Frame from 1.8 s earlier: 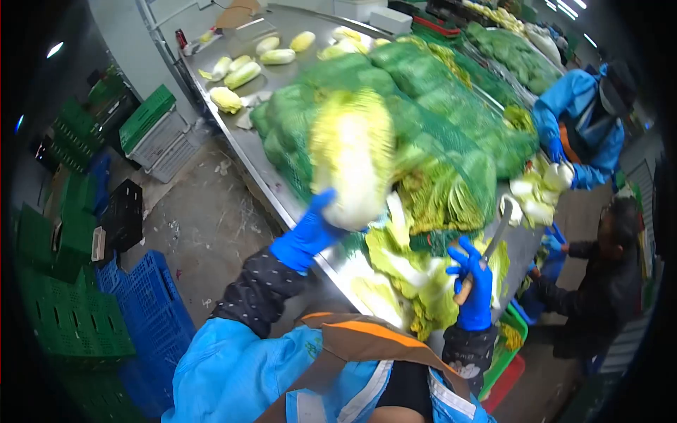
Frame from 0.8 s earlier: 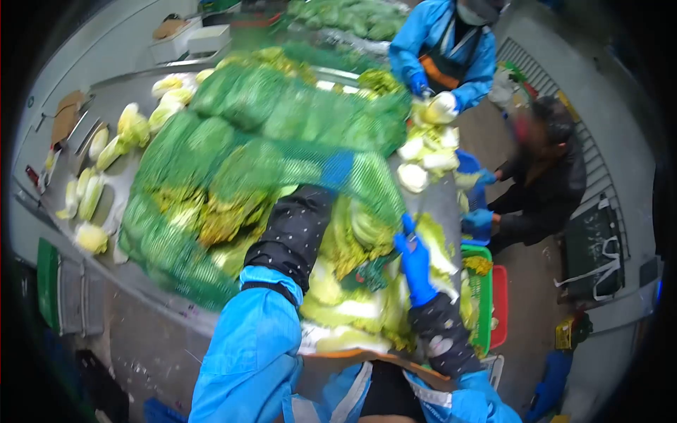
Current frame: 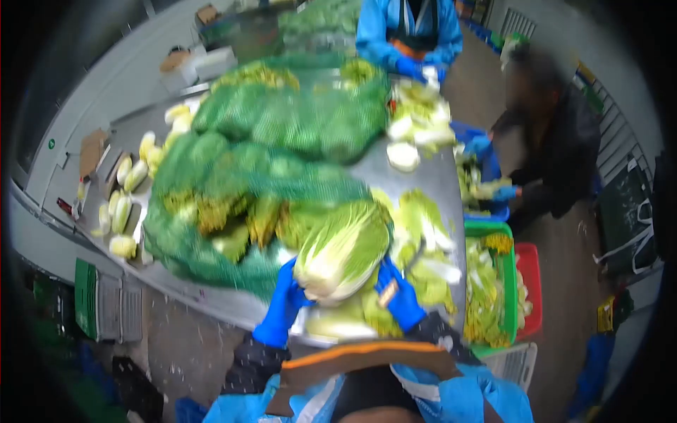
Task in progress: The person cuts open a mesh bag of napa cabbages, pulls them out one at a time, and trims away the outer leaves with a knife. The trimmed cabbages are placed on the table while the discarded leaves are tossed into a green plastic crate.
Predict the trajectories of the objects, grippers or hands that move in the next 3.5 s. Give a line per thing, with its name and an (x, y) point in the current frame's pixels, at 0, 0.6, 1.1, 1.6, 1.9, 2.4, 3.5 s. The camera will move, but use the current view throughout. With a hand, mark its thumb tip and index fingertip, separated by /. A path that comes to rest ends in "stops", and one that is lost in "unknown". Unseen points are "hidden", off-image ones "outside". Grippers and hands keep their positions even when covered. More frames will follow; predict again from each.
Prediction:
curved knife with wooden handle: (403, 274) (484, 262) (510, 241) (484, 245) (471, 247) (458, 224) (474, 287)
napa cabbage: (344, 251) (441, 302) (446, 296) (434, 292) (445, 286) (445, 279) (437, 299)
left hand: (290, 269)/(305, 263) (443, 294)/(411, 278) (407, 310)/(415, 271) (442, 266)/(449, 236) (439, 253)/(434, 241) (459, 252)/(439, 218) (440, 315)/(438, 277)
right hand: (396, 271)/(385, 259) (464, 273)/(458, 260) (487, 248)/(491, 231) (474, 236)/(475, 228) (451, 260)/(457, 231) (451, 238)/(466, 228) (477, 306)/(476, 294)

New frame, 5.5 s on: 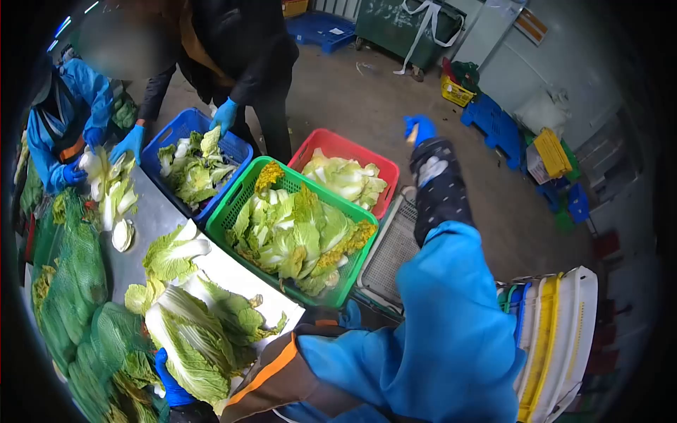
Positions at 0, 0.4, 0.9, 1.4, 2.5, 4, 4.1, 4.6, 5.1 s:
curved knife with wooden handle: (414, 132) (217, 287) (200, 301) (190, 311) (191, 344) hidden hidden (236, 311) (188, 352)
napa cabbage: (193, 341) (228, 322) (215, 332) (211, 333) (164, 310) (211, 322) (208, 318) (194, 265) (127, 329)
pale green cabbage leaf: hidden hidden hidden hidden hidden (98, 343) (128, 357) stops
left hand: (159, 352)/(176, 335) (224, 346)/(185, 314) (221, 354)/(167, 338) (209, 363)/(175, 334) (173, 367)/(148, 341) (118, 364)/(114, 354) (168, 362)/(170, 342) (184, 365)/(170, 338) (134, 384)/(133, 352)
right hand: (410, 114)/(407, 118) (223, 325)/(205, 290) (203, 332)/(195, 314) (193, 336)/(188, 319) (168, 347)/(154, 322) (209, 321)/(199, 316) (205, 314)/(194, 307) (203, 279)/(193, 284) (164, 346)/(163, 336)

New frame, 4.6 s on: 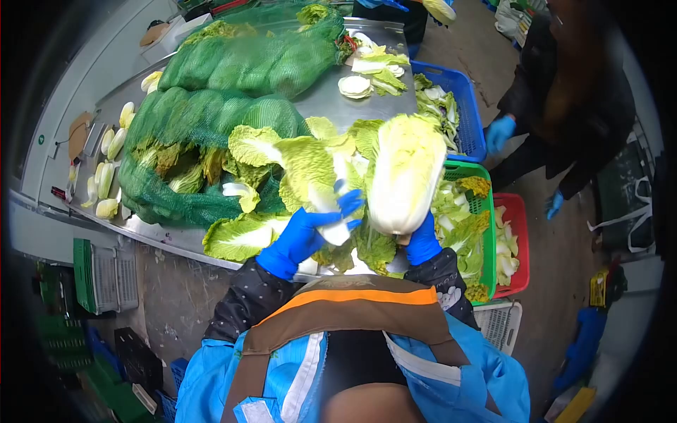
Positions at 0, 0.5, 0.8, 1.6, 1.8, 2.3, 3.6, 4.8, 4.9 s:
curved knife with wooden handle: (404, 237) (376, 219) (387, 195) (184, 133) (197, 154) (268, 215) (330, 131) (415, 209) (413, 209)
napa cabbage: (406, 174) (305, 135) (312, 125) (171, 130) (123, 160) (115, 163) (115, 163) hidden hidden
napa cabbage: (259, 164) (259, 164) (259, 164) (259, 164) (259, 164) (259, 164) (282, 162) (338, 192) (342, 191)
left hand: (339, 218)/(341, 187) (274, 168)/(303, 154) (292, 176)/(277, 146) (127, 174)/(150, 156) (104, 173)/(113, 164) (225, 184)/(230, 177) (274, 100)/(272, 99) (345, 195)/(335, 165) (356, 191)/(337, 166)
right hand: (421, 193)/(400, 185) (366, 192)/(370, 186) (361, 189)/(381, 140) (178, 173)/(182, 145) (189, 178)/(191, 163) (256, 222)/(257, 211) (313, 134)/(314, 125) (397, 235)/(409, 213) (398, 224)/(414, 198)

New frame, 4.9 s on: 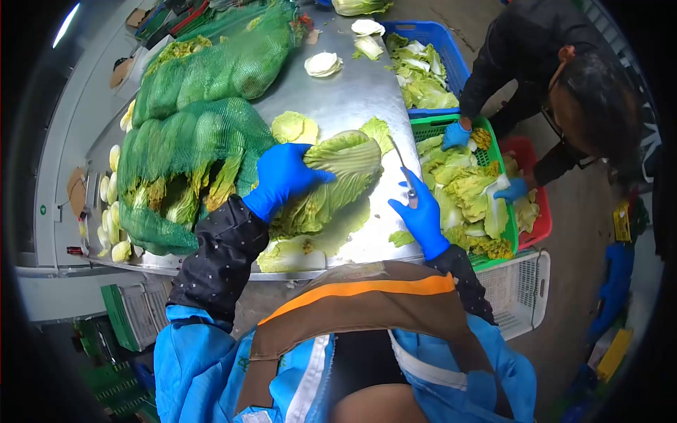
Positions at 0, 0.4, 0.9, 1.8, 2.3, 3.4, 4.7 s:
curved knife with wooden handle: (407, 182) (396, 164) (420, 158) (422, 219) (411, 219) (408, 203) (466, 189)
napa cabbage: (328, 180) (343, 199) (362, 195) (373, 208) (370, 204) (352, 210) (291, 136)
left hand: (337, 180)/(312, 157) (339, 173)/(327, 160) (354, 236)/(347, 176) (368, 241)/(339, 192) (365, 231)/(341, 190) (345, 195)/(325, 156) (283, 93)/(259, 64)
right hand: (395, 201)/(406, 170) (376, 179)/(381, 160) (392, 167)/(419, 152) (421, 242)/(422, 233) (409, 227)/(412, 216) (409, 222)/(411, 218) (469, 210)/(470, 210)

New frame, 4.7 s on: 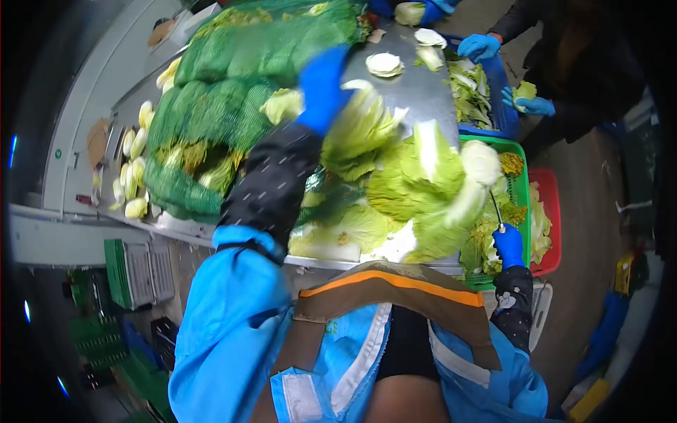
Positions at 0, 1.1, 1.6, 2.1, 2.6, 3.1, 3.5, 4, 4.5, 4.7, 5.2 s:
curved knife with wooden handle: (497, 211) (364, 172) (440, 201) (471, 172) (434, 170) (445, 186) (441, 188) (436, 192) (449, 174) (433, 191) hidden
napa cabbage: (358, 129) (323, 186) (398, 198) (419, 193) (410, 210) (364, 158) (395, 154) (395, 146) (415, 146) (400, 145) (380, 142)
left hand: (358, 86)/(341, 51) (314, 178)/(315, 152) (380, 222)/(374, 174) (384, 195)/(388, 176) (410, 241)/(398, 175) (303, 188)/(329, 166) (350, 183)/(339, 169) (373, 176)/(345, 146) (359, 173)/(352, 160) (370, 212)/(372, 171) (295, 183)/(304, 177)
right hand: (496, 231)/(497, 231) (355, 176)/(356, 184) (420, 218)/(432, 179) (455, 172)/(450, 170) (419, 174)/(424, 161) (429, 178)/(431, 155) (419, 164)/(394, 158) (423, 174)/(419, 150) (439, 192)/(422, 172) (420, 204)/(414, 152) (387, 173)/(367, 156)

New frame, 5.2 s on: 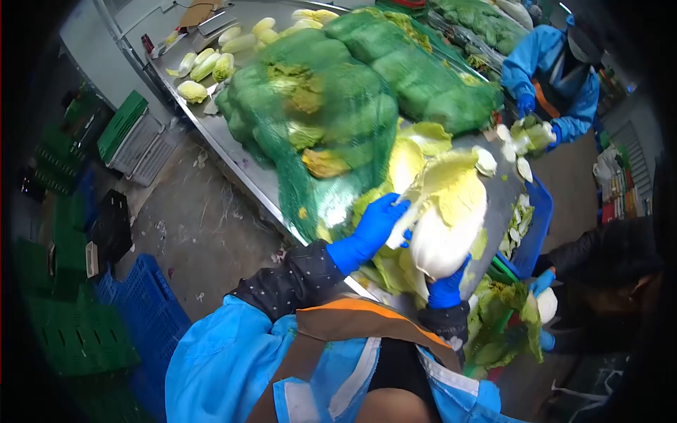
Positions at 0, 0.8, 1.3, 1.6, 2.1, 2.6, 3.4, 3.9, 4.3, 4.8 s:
curved knife with wooden handle: hidden hidden (288, 70) (351, 159) (365, 201) (415, 123) (433, 175) (455, 276) (440, 294) (434, 286)
napa cabbage: (449, 217) (363, 156) (255, 59) (272, 45) (272, 45) (272, 45) hidden hidden hidden hidden
napa cabbage: hidden hidden hidden hidden (348, 149) (369, 142) (356, 175) (430, 237) (420, 265) (422, 265)
open green mesh bag: (309, 116) (309, 116) (309, 116) (309, 116) (313, 123) (333, 115) (331, 123) stops
yellow and white cabbage leaf: (421, 196) (302, 65) (312, 69) stops
left hand: (410, 206)/(409, 205) (280, 81)/(278, 76) (229, 40)/(236, 32) (236, 39)/(253, 39) (337, 148)/(343, 145) (390, 113)/(393, 110) (349, 182)/(374, 163) (429, 247)/(433, 216) (404, 283)/(409, 242) (407, 277)/(411, 245)
right hand: (468, 249)/(454, 225) (327, 107)/(321, 107) (266, 83)/(273, 79) (323, 166)/(333, 158) (342, 205)/(350, 191) (402, 128)/(417, 114) (426, 163)/(422, 155) (442, 279)/(458, 269) (432, 311)/(438, 300) (431, 294)/(436, 288)

